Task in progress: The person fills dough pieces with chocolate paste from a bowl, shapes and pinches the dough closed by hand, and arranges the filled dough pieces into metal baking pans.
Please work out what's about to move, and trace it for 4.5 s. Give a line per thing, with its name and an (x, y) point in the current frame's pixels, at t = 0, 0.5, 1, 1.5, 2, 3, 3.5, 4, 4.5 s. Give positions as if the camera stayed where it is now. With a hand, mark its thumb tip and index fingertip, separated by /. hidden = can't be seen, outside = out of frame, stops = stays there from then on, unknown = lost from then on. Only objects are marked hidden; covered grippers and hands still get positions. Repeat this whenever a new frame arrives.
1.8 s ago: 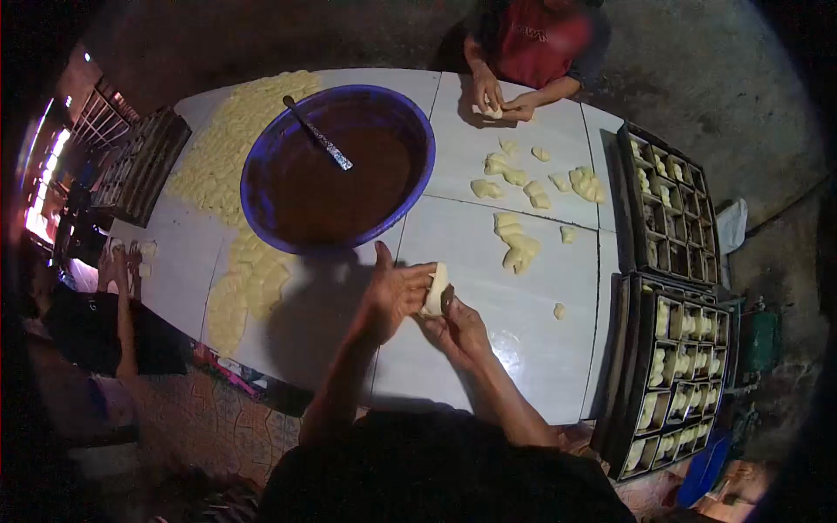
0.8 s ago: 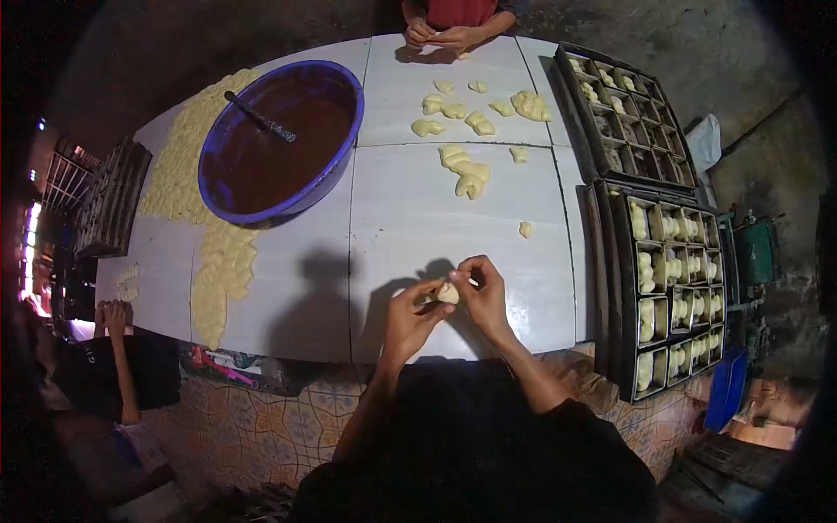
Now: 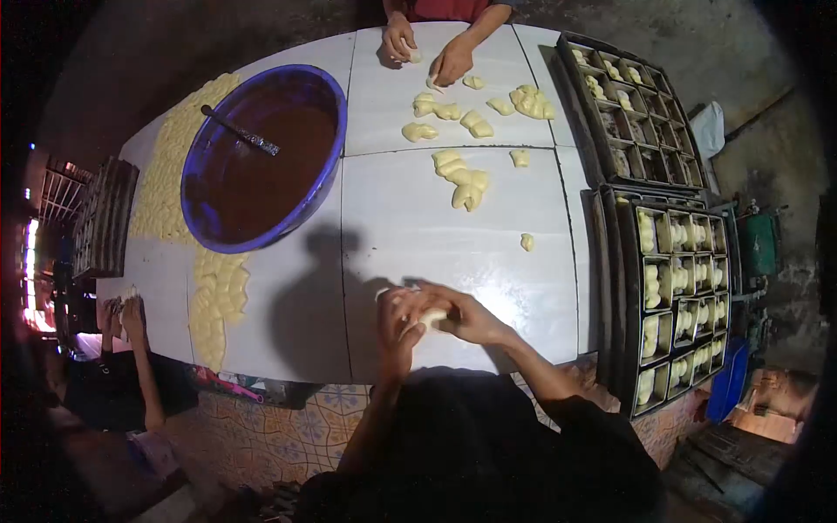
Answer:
small pale dough piece: (433, 316) (432, 279) stops
small pale dough piece: (464, 197) (464, 197) (540, 288) (417, 334) (414, 310) (334, 206) (425, 302) (438, 331) (440, 279)
small pale dough piece: hidden hidden hidden (523, 278) (523, 278) (523, 278) (523, 278) (523, 278) (491, 289)
left hand: (422, 319)/(407, 286) (392, 291)/(394, 286) (483, 325)/(467, 287) (383, 320)/(406, 298) (405, 324)/(401, 312) (316, 187)/(331, 189) (407, 320)/(407, 305) (430, 342)/(417, 325) (368, 317)/(362, 306)
right hand: (436, 316)/(422, 282) (474, 177)/(476, 169) (540, 284)/(541, 275) (451, 342)/(445, 322) (405, 306)/(395, 295) (415, 260)/(411, 237) (423, 311)/(417, 299) (433, 332)/(421, 316) (490, 260)/(478, 243)

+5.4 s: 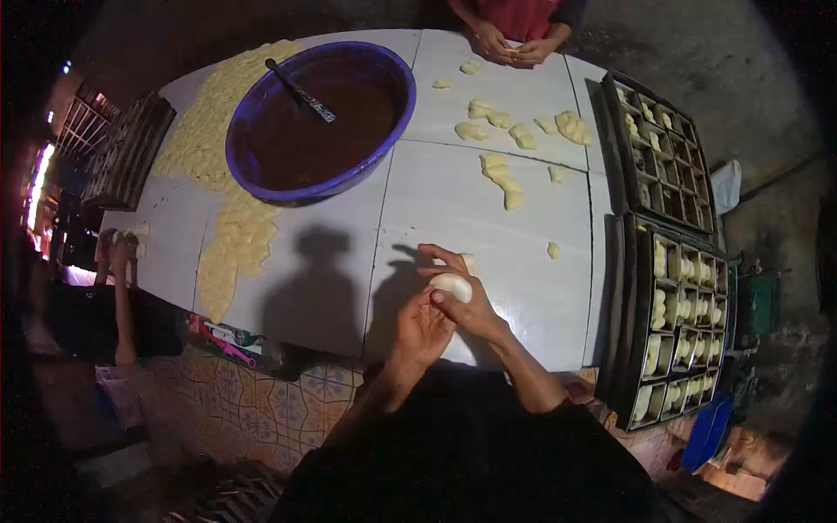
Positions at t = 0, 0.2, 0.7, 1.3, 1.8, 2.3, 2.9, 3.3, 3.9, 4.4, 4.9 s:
small pale dough piece: (467, 261) (467, 261) (467, 261) (467, 261) (467, 261) (467, 261) (465, 262) (698, 284) (728, 281) (728, 281) hidden
small pale dough piece: (465, 272) (465, 272) (465, 272) (465, 272) (465, 272) (465, 272) (462, 271) (695, 288) (723, 280) (723, 280) hidden
small pale dough piece: (451, 286) (444, 197) (413, 162) (461, 280) (452, 302) (461, 272) (464, 276) (701, 293) (719, 279) (719, 279) hidden
left hand: (415, 279)/(444, 267) (345, 183)/(424, 172) (373, 113)/(418, 149) (452, 285)/(457, 277) (454, 301)/(447, 285) (409, 271)/(409, 264) (412, 277)/(413, 274) (427, 273)/(420, 265) (457, 273)/(451, 268) (437, 271)/(426, 263) (433, 287)/(434, 282)
right hand: (437, 294)/(426, 255) (461, 246)/(446, 214) (460, 224)/(454, 205) (469, 280)/(468, 264) (452, 294)/(450, 277) (465, 236)/(457, 222) (459, 287)/(457, 255) (690, 286)/(705, 269) (722, 285)/(733, 277) (705, 267)/(711, 253) (532, 217)/(534, 200)

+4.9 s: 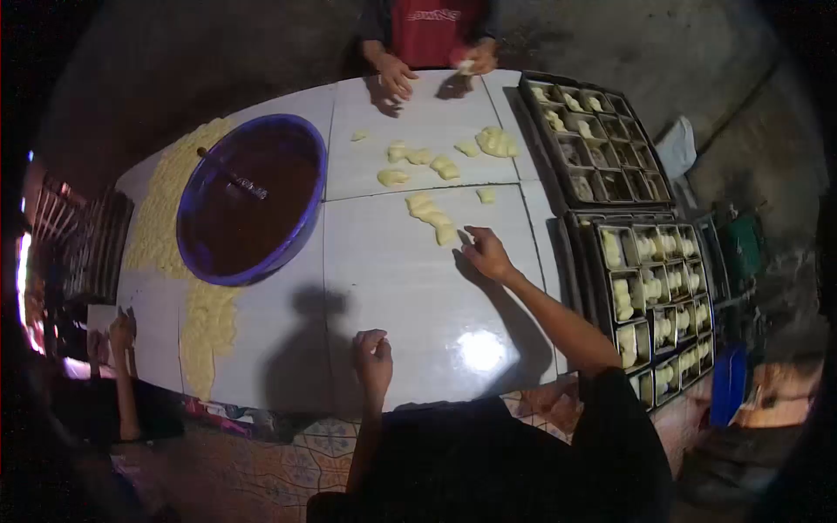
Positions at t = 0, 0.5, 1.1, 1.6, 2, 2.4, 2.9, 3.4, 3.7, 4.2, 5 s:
small pale dough piece: hidden hidden (408, 367) (437, 370) (437, 366) (371, 350) (378, 342) (347, 348) (277, 224) (296, 235) (369, 355)
small pale dough piece: hidden hidden (313, 345) (430, 322) (454, 305) stops
small pale dough piece: hidden hidden hidden hidden (463, 360) (585, 329) (489, 334) stops
small pale dough piece: hidden hidden (300, 338) (333, 369) (364, 307) stops
left hand: (382, 337)/(381, 332) (371, 335)/(372, 328) (291, 333)/(295, 326) (343, 369)/(336, 345) (422, 381)/(418, 340) (382, 347)/(388, 333) (356, 357)/(344, 326) (323, 343)/(344, 331) (254, 213)/(282, 212) (309, 229)/(299, 228) (370, 359)/(369, 342)
right hand: (463, 247)/(462, 229) (410, 221)/(405, 219) (426, 349)/(431, 333) (431, 322)/(431, 309) (458, 367)/(461, 352) (543, 342)/(567, 323) (371, 345)/(369, 323) (330, 356)/(321, 329) (349, 312)/(344, 273) (366, 291)/(363, 274) (377, 352)/(372, 339)

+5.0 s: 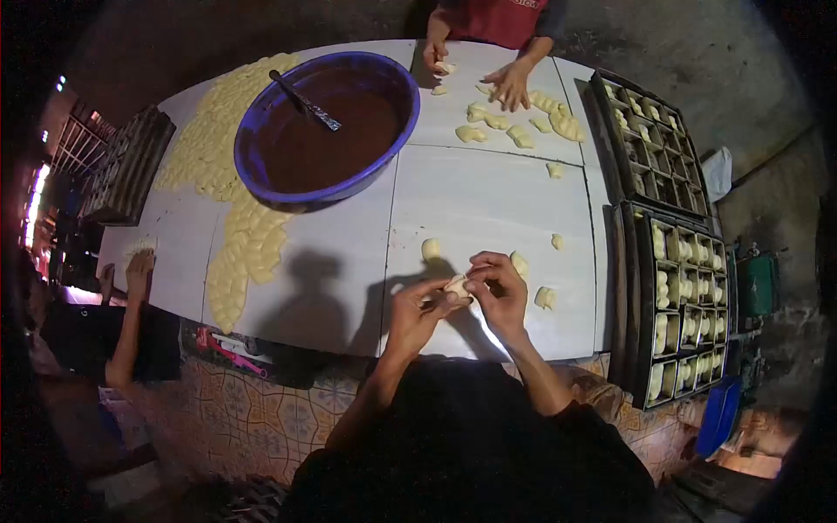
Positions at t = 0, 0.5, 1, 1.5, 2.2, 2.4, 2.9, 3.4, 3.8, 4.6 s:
small pale dough piece: (458, 288) (451, 315) (463, 288) hidden hidden hidden hidden hidden (471, 271) hidden
small pale dough piece: (519, 264) (519, 264) (516, 263) (438, 274) (356, 160) (375, 147) (445, 249) (459, 297) (460, 286) hidden
small pale dough piece: (545, 298) (545, 298) (545, 298) (545, 298) (545, 298) (545, 298) (545, 298) (545, 298) (545, 298) (479, 285)
left hand: (455, 293)/(454, 277) (453, 312)/(444, 285) (426, 300)/(427, 287) (428, 269)/(426, 261) (359, 109)/(364, 135) (357, 106)/(384, 140) (452, 254)/(446, 228) (464, 289)/(459, 288) (443, 287)/(425, 262) (472, 278)/(473, 264)
right hand: (464, 286)/(463, 271) (456, 309)/(452, 280) (515, 274)/(513, 253) (446, 259)/(439, 249) (467, 231)/(459, 203) (466, 226)/(461, 207) (455, 262)/(451, 234) (469, 286)/(465, 279) (475, 278)/(476, 260) (486, 284)/(484, 267)

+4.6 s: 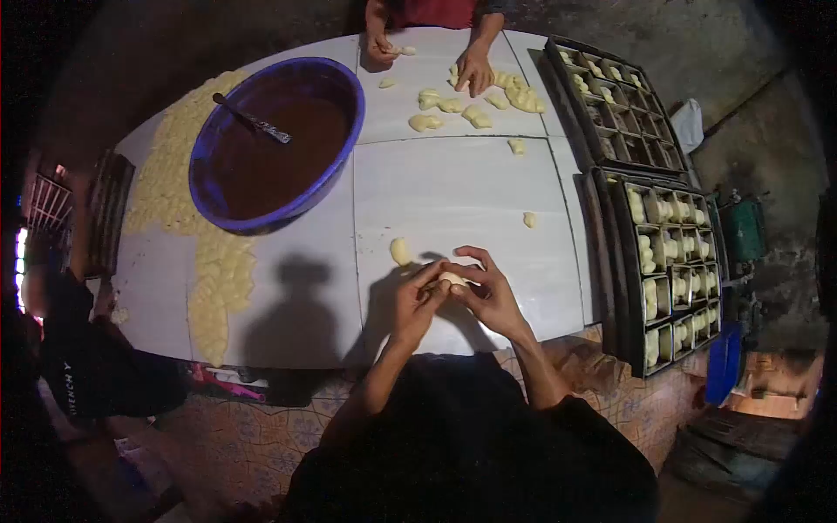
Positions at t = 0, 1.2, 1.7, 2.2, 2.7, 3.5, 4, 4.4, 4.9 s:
small pale dough piece: (452, 280) (350, 190) (427, 257) (436, 293) (450, 284) stops
small pale dough piece: (400, 250) (400, 250) (400, 250) (400, 250) (400, 250) (386, 275) (404, 231) (320, 174) (396, 235)
left hand: (441, 277)/(441, 262) (318, 140)/(353, 171) (412, 261)/(412, 242) (435, 290)/(421, 275) (372, 277)/(373, 267) (379, 288)/(370, 270) (298, 233)/(375, 205) (315, 120)/(326, 162) (396, 248)/(381, 216)
right hand: (456, 281)/(452, 263) (420, 226)/(424, 195) (431, 254)/(428, 240) (435, 279)/(437, 249) (463, 252)/(454, 240) (376, 277)/(368, 269) (402, 277)/(392, 215) (415, 239)/(412, 199) (403, 247)/(397, 223)

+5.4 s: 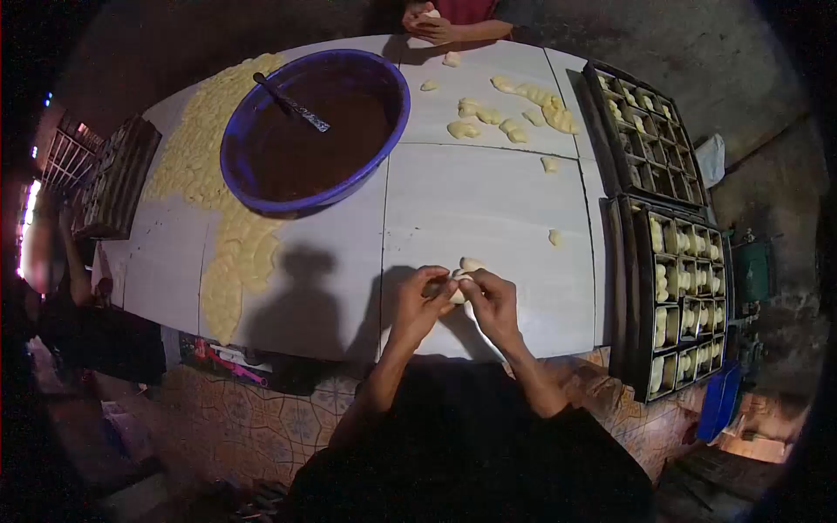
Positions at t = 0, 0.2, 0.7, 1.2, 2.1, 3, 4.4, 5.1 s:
small pale dough piece: (459, 281) (469, 310) hidden hidden hidden hidden hidden hidden
large clump of dough pieces: (256, 254) (256, 254) (256, 254) (252, 242) (374, 273) (376, 280) stops
small pale dough piece: hidden hidden hidden hidden (433, 244) (441, 278) (451, 243) (434, 220)
left hand: (455, 282)/(452, 281) (473, 314)/(469, 282) (352, 294)/(342, 284) (244, 270)/(237, 285) (358, 304)/(340, 294) (439, 265)/(450, 249) (361, 238)/(435, 223) (379, 165)/(418, 188)
right hand: (459, 286)/(455, 273) (472, 307)/(466, 283) (475, 285)/(486, 267) (275, 233)/(278, 208) (425, 247)/(431, 242) (502, 280)/(510, 249) (434, 269)/(424, 224) (444, 229)/(432, 223)

